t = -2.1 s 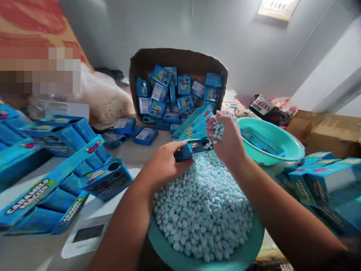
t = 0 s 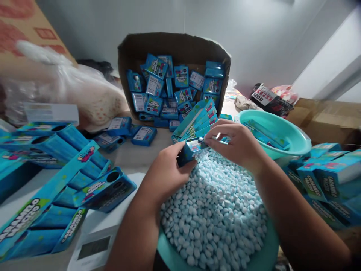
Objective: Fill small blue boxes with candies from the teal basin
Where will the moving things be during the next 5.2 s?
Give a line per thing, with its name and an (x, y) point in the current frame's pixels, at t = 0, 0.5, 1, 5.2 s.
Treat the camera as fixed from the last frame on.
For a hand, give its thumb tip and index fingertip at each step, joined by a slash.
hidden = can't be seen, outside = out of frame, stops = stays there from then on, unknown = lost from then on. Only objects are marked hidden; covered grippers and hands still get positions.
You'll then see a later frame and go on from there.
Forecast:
right hand: (207, 142)/(205, 144) (207, 145)/(212, 153) (208, 141)/(215, 150) (273, 143)/(268, 141)

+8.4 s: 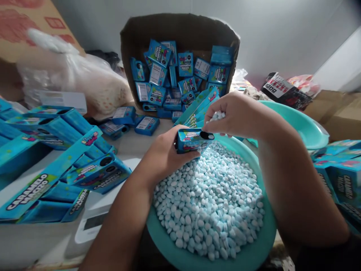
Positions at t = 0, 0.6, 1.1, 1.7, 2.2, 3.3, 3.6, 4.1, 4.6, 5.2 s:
small blue candy box: (195, 141) (195, 141) (194, 140) (195, 140) (195, 141) (193, 140) (184, 139) (187, 138) stops
left hand: (199, 153)/(193, 132) (198, 154)/(194, 134) (199, 154)/(195, 133) (199, 154)/(195, 135) (199, 154)/(194, 134) (197, 153)/(192, 135) (193, 148)/(185, 131) (194, 148)/(188, 132) stops
right hand: (204, 127)/(209, 128) (192, 135)/(199, 128) (187, 123)/(203, 135) (193, 119)/(204, 127) (204, 134)/(199, 120) (212, 155)/(196, 144) (202, 168)/(198, 154) (202, 124)/(204, 120) (181, 121)/(188, 112) (185, 125)/(191, 120)

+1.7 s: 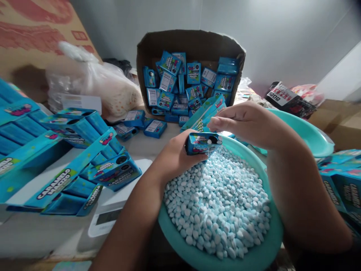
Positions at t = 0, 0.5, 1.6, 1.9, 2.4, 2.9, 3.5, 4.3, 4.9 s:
small blue candy box: (204, 143) (203, 144) (202, 143) (194, 142) stops
left hand: (208, 156)/(203, 138) (208, 156)/(203, 138) (205, 155)/(201, 138) (202, 150)/(195, 134) (203, 151)/(197, 136) stops
right hand: (207, 124)/(214, 131) (213, 138)/(208, 125) (220, 158)/(203, 147) (208, 170)/(204, 157) (210, 128)/(212, 125) (195, 125)/(199, 117) (198, 129)/(202, 124) (201, 128)/(194, 136) (210, 136)/(211, 132)

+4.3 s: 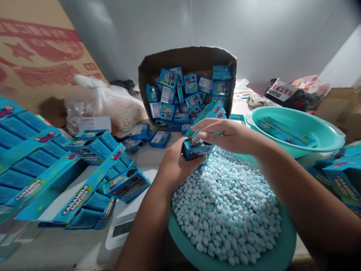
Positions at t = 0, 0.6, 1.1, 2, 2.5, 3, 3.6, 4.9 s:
small blue candy box: (197, 150) (198, 148) (203, 148) (203, 149) (202, 150) (213, 128) (217, 134) (215, 130)
small blue candy box: (128, 184) (128, 184) (128, 184) (121, 190) (120, 180) (208, 177) (216, 166) (128, 187)
left hand: (204, 157)/(197, 144) (205, 157)/(198, 144) (209, 159)/(199, 144) (118, 181)/(100, 166) (134, 183)/(111, 170) (206, 177)/(227, 174) (209, 168)/(236, 167) (108, 214)/(84, 206)
right hand: (199, 136)/(194, 144) (210, 142)/(211, 137) (201, 161)/(190, 140) (206, 150)/(200, 142) (201, 152)/(197, 138) (213, 117)/(214, 115) (207, 129)/(220, 128) (210, 121)/(214, 121)

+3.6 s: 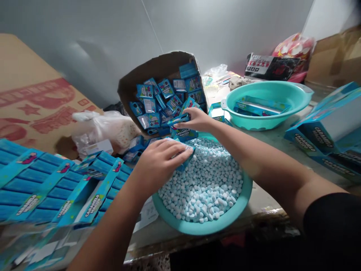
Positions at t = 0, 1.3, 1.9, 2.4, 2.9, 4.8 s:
small blue candy box: (182, 155) (130, 190) stops
left hand: (172, 158)/(192, 152) (115, 211)/(96, 209) (70, 258)/(65, 262) unknown
right hand: (173, 127)/(186, 123) (179, 118)/(186, 117) (177, 120)/(187, 119) (172, 122)/(183, 122) (177, 123)/(185, 118) unknown

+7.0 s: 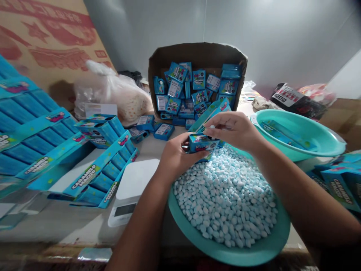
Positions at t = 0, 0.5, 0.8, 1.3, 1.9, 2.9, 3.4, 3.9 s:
small blue candy box: (204, 143) (205, 143) (203, 145) (202, 145) (202, 146) (205, 144) (205, 144) (164, 131)
left hand: (209, 152)/(202, 136) (209, 153)/(202, 137) (208, 155)/(202, 141) (210, 155)/(203, 140) (210, 154)/(201, 139) (210, 154)/(202, 138) (210, 153)/(201, 137) (172, 141)/(158, 129)
right hand: (205, 132)/(204, 129) (209, 124)/(204, 122) (211, 130)/(230, 141) (221, 173)/(219, 156) (217, 132)/(217, 131) (212, 120)/(206, 127) (215, 117)/(208, 125) (200, 141)/(198, 144)

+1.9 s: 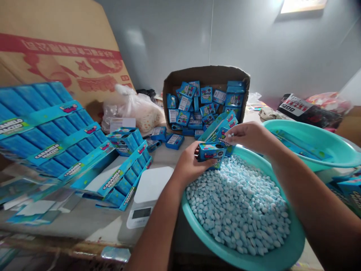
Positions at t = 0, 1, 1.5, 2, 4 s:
small blue candy box: (212, 154) (214, 153) (214, 153) (179, 141) (144, 176)
left hand: (219, 162)/(210, 147) (219, 161)/(211, 147) (218, 161)/(210, 146) (185, 149)/(174, 139) (157, 180)/(154, 163)
right hand: (225, 141)/(225, 140) (220, 131)/(215, 137) (223, 129)/(217, 136) (209, 150)/(207, 152) unknown

